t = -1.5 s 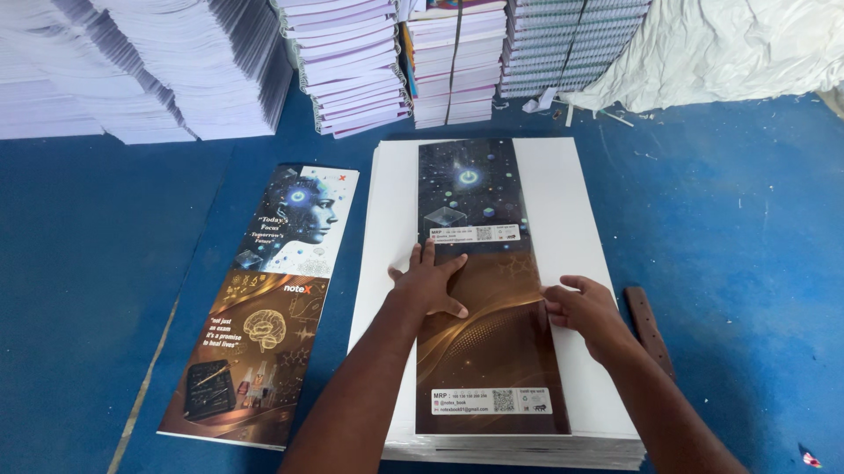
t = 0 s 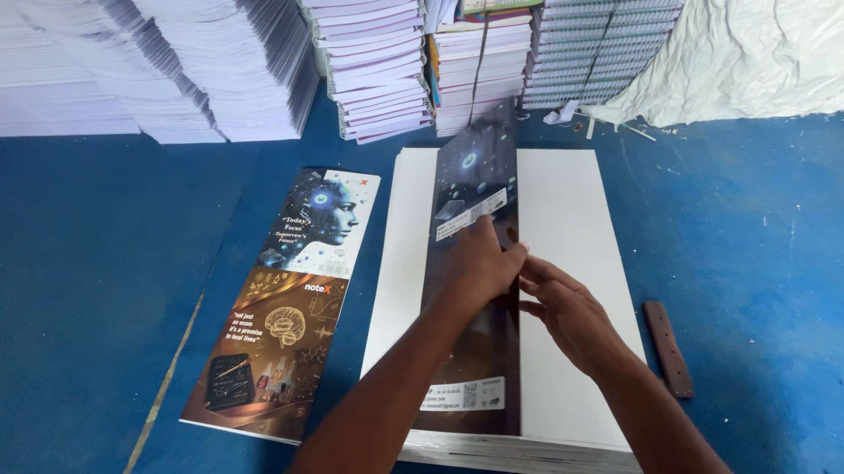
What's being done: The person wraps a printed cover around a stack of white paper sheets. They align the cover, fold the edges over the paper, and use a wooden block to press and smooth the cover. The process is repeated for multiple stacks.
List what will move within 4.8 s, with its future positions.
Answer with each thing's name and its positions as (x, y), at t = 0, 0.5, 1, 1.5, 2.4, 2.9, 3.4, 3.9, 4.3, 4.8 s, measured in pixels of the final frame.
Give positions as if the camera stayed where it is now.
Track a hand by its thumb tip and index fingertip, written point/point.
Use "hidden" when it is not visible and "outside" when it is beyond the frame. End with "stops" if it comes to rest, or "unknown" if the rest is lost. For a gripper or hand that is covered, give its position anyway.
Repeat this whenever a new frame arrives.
folded printed notebook cover: (475, 270) (445, 274) (399, 265) (327, 239) (288, 276) (292, 278) stops
left hand: (527, 244)/(484, 210) (488, 226)/(487, 203) (413, 215)/(421, 169) (296, 209)/(293, 160) (245, 268)/(232, 233) (248, 275)/(244, 246) (236, 265)/(231, 248) (349, 275)/(344, 263) (401, 306)/(385, 280) (420, 328)/(391, 294)
right hand: (537, 284)/(514, 259) (532, 315)/(534, 295) (532, 324)/(533, 299) (531, 325)/(532, 300) (528, 328)/(531, 301) (530, 326)/(532, 300) (529, 327)/(531, 301) (528, 330)/(531, 301) (528, 333)/(531, 304) (544, 325)/(553, 304)

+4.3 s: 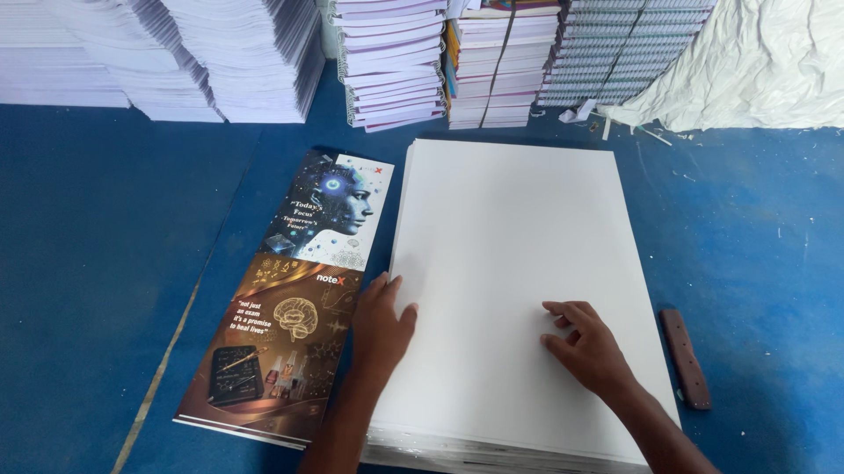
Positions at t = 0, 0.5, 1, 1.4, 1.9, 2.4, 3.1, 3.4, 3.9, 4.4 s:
printed cover sheet with white back: (516, 282) (516, 282) (516, 282) (516, 282) (518, 285) (530, 287) (523, 286) (536, 285) (539, 287) (525, 284)
left hand: (413, 307)/(397, 279) (432, 331)/(403, 294) (433, 331)/(403, 295) (435, 332)/(405, 295) (462, 342)/(429, 300) (446, 331)/(421, 300) (398, 310)/(395, 303) (408, 326)/(402, 325) (413, 326)/(409, 313) (401, 303)/(401, 291)
right hand: (545, 340)/(548, 310) (561, 332)/(569, 310) (605, 321)/(651, 317) (618, 317)/(647, 320) (621, 320)/(646, 326) (654, 303)/(663, 299) (653, 311)/(659, 304) (649, 313)/(666, 304) (657, 313)/(669, 306) (643, 320)/(652, 318)

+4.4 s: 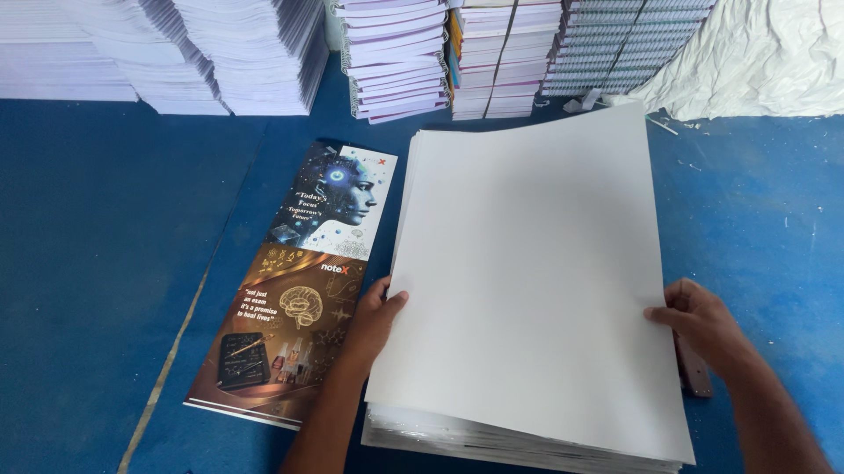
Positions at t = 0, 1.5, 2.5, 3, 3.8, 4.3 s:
printed cover sheet with white back: (530, 274) (531, 289) (559, 288) (563, 284) (565, 288) (564, 295)
left hand: (406, 293)/(406, 280) (410, 301)/(407, 283) (460, 339)/(451, 313) (472, 343)/(463, 319) (430, 302)/(454, 297) (409, 269)/(418, 264)
right hand: (650, 310)/(658, 307) (644, 319)/(658, 318) (538, 302)/(555, 270) (442, 297)/(466, 270) (464, 331)/(469, 317) (485, 365)/(484, 353)

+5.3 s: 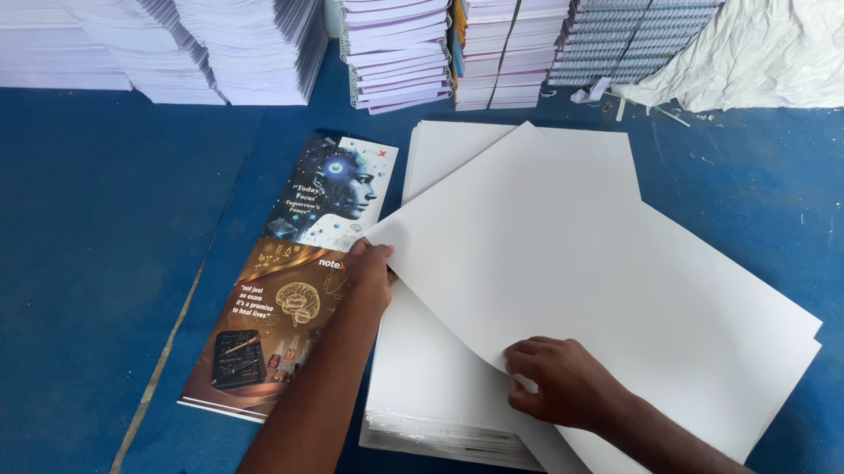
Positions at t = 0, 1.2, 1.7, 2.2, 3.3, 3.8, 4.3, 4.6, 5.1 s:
left hand: (389, 243)/(384, 236) (398, 222)/(391, 218) (418, 213)/(413, 197) (442, 192)/(435, 180) (393, 213)/(366, 200) (443, 289)/(434, 269) (462, 318)/(455, 297) (466, 323)/(451, 287) (445, 306)/(433, 270)
right hand: (521, 384)/(511, 375) (523, 386)/(524, 385) (522, 386)/(521, 383) (519, 387)/(521, 386) (503, 389)/(505, 371) (616, 265)/(619, 245) (648, 270)/(698, 244) (655, 273)/(707, 251) (683, 261)/(702, 264)

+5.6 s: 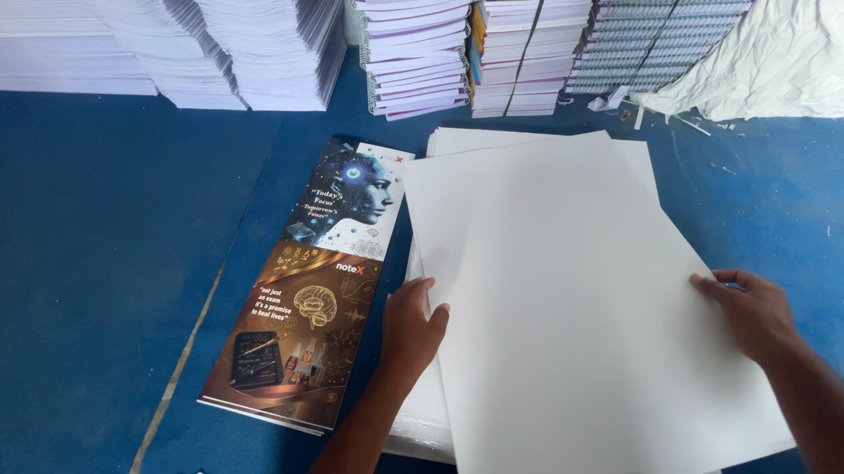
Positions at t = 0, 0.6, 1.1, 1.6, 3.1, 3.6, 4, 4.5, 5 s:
printed cover sheet with white back: (564, 295) (561, 282) (560, 283) (558, 282) (609, 287) (637, 296) (641, 292) (627, 290) (607, 292)
left hand: (444, 307)/(429, 280) (454, 320)/(434, 284) (438, 300)/(426, 276) (429, 299)/(423, 276) (466, 305)/(459, 282) (486, 315)/(480, 293) (489, 317)/(481, 295) (492, 313)/(485, 292) (488, 316)/(480, 286)
right hand: (695, 279)/(707, 283) (689, 296)/(700, 303) (679, 303)/(695, 303) (691, 300)/(703, 309) (759, 295)/(765, 292) (802, 288)/(803, 297) (787, 259)/(784, 272) (719, 228)/(718, 243) (626, 250)/(647, 213)

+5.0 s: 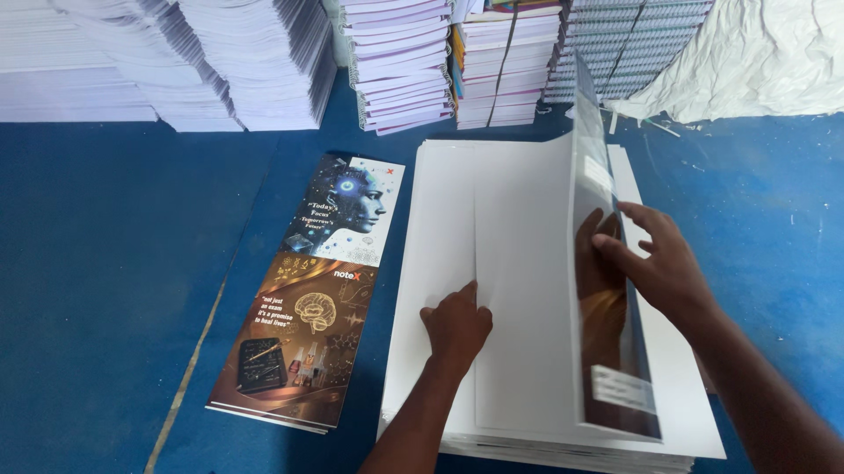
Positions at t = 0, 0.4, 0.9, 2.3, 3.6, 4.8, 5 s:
printed cover sheet with white back: (587, 283) (577, 277) (554, 276) (543, 281) stops
left hand: (478, 313)/(470, 285) (476, 316)/(469, 282) (484, 312)/(475, 282) (485, 296)/(472, 292) (472, 292)/(472, 290) (505, 306)/(495, 266) (515, 319)/(494, 278)
right hand: (599, 242)/(617, 208) (576, 246)/(584, 210) (547, 269)/(570, 220) (538, 272)/(561, 224) (534, 274)/(555, 229) (533, 275)/(551, 238) (533, 278)/(551, 240)

